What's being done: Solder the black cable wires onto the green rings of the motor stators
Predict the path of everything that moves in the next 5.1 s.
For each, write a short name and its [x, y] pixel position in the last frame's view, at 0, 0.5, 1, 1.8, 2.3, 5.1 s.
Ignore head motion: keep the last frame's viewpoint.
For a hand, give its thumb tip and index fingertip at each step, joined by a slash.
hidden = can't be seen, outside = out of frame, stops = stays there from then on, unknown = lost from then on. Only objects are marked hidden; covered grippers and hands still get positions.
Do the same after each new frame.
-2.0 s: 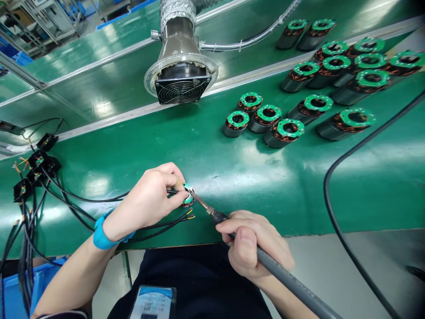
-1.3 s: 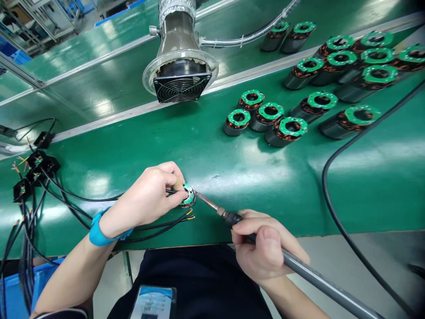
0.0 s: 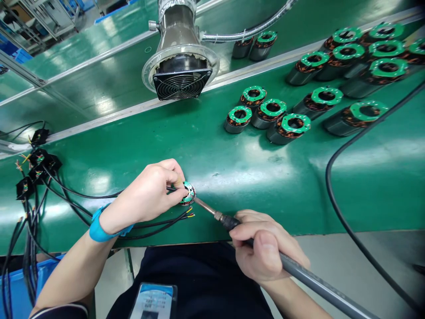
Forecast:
gray soldering iron: [266, 248] [269, 250] [277, 239] [272, 206] [280, 134] hidden
motor stator with green ring: [187, 192] [187, 193] [189, 194] [177, 184] [122, 97] [32, 104]
black cable with square housing: [93, 197] [93, 198] [91, 202] [84, 206] hidden [78, 162]
black cable with square housing: [83, 210] [83, 210] [83, 210] [83, 210] hidden [97, 264]
black cable with square housing: [81, 217] [81, 217] [81, 217] [81, 217] hidden [110, 265]
left hand: [185, 191]/[180, 201] [185, 190]/[181, 201] [185, 191]/[184, 192] [185, 189]/[175, 179] [138, 113]/[128, 120] [73, 216]/[76, 215]
right hand: [256, 228]/[230, 235] [261, 232]/[235, 237] [280, 222]/[248, 221] [263, 180]/[253, 171] [253, 120]/[266, 94] unknown

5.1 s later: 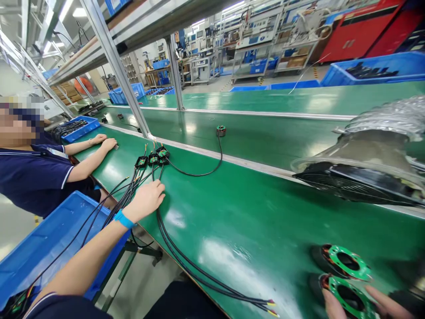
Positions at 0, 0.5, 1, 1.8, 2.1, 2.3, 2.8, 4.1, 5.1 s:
motor stator with green ring: hidden [343, 295] [355, 294] [372, 303] [378, 304] [378, 304] [378, 304] [316, 288] [313, 283]
black cable with square housing: [186, 259] [194, 244] [207, 215] [280, 248] [306, 261] [273, 244] [288, 255] [260, 239] [264, 239]
black cable with square housing: [183, 266] [176, 213] stops
left hand: [163, 195]/[163, 195] [172, 180]/[177, 175] [227, 289]/[230, 254] [331, 285]/[330, 293] [342, 296]/[328, 294] [334, 279]/[316, 274] [325, 311]/outside [315, 282]/[307, 285] [308, 280]/[305, 283]

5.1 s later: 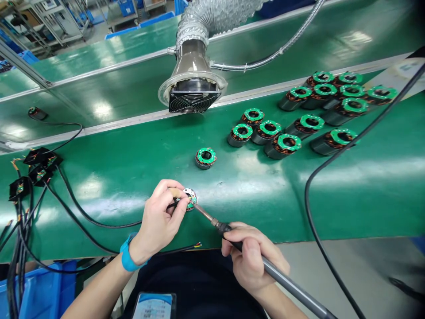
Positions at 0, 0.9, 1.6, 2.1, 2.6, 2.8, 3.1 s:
gray soldering iron: [256, 254] [261, 249] [273, 219] [272, 217] [271, 210] [270, 209] [283, 214]
black cable with square housing: [93, 222] [94, 217] [93, 213] [94, 212] stops
right hand: [246, 236]/[225, 236] [249, 230]/[228, 231] [253, 198]/[239, 215] [253, 195]/[235, 211] [249, 189]/[234, 207] [249, 187]/[235, 205] [264, 191]/[246, 209]

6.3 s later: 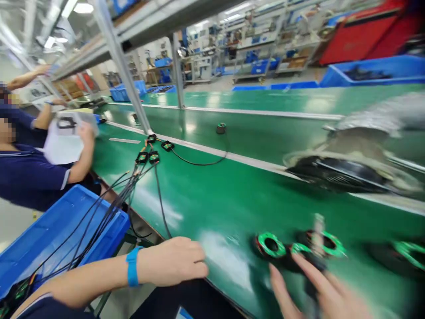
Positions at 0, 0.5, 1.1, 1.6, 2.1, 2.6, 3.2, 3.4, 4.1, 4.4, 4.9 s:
gray soldering iron: [315, 275] [323, 280] [335, 303] [345, 299] [335, 308] [332, 313] [322, 292] [321, 290] [312, 301] outside outside
motor stator with green ring: [270, 247] [312, 255] [301, 266] [309, 267] [303, 260] [303, 260] [297, 263] [299, 267] [287, 267] stops
motor stator with green ring: [300, 255] [361, 276] [379, 285] stops
black cable with square housing: [166, 226] [176, 201] [200, 204] [209, 204] [210, 203] [208, 204] [200, 206] [203, 207] [210, 212] [213, 213] [215, 214]
left hand: [195, 277]/[194, 279] [234, 249]/[234, 229] [277, 246]/[274, 253] [279, 251]/[274, 257] [292, 252]/[274, 250] [294, 249]/[277, 250] [274, 244]/[271, 250] [279, 251]/[278, 255] [275, 262]/[278, 267] [279, 262]/[278, 270] [279, 264]/[279, 270]
right hand: [271, 262]/[298, 248] [305, 261]/[303, 239] [292, 270]/[305, 250] [297, 257]/[323, 251] [291, 259]/[315, 268] [293, 261]/[317, 277] [282, 259]/[313, 259] [280, 257]/[312, 256] [268, 272]/[301, 262] outside outside

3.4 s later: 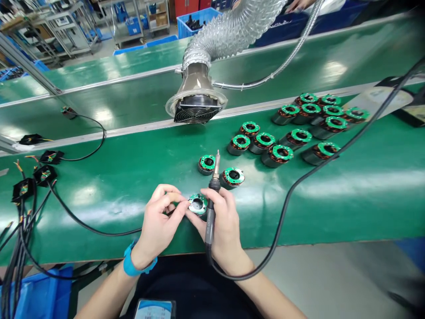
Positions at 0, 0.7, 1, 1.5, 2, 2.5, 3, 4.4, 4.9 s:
gray soldering iron: [211, 209] [210, 221] [269, 253] [266, 253] [270, 254] [269, 245] [269, 241] [270, 244] [254, 251]
black cable with square housing: [90, 229] [99, 229] [101, 228] [104, 227] [105, 227] [105, 227] [107, 228] [111, 223] [113, 222]
left hand: [186, 201]/[187, 204] [188, 212]/[190, 214] [189, 210]/[191, 215] [190, 211]/[191, 215] [189, 212]/[190, 214] [188, 213]/[191, 214] [189, 209]/[192, 216] stops
right hand: [188, 205]/[200, 191] [187, 222]/[196, 200] [259, 237]/[241, 234] [254, 238]/[235, 241] [259, 236]/[239, 239] [258, 228]/[239, 231] [255, 224]/[238, 229] [256, 229]/[238, 234] [239, 241]/[225, 240]

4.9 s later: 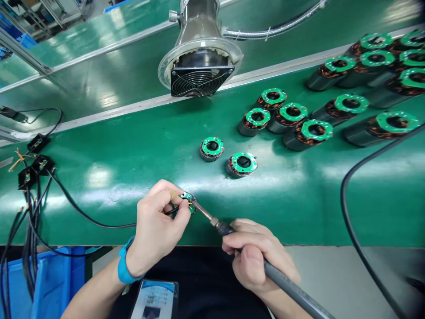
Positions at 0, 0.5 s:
gray soldering iron: [256, 257] [269, 249]
right hand: [238, 243]/[222, 241] [257, 234]/[237, 227]

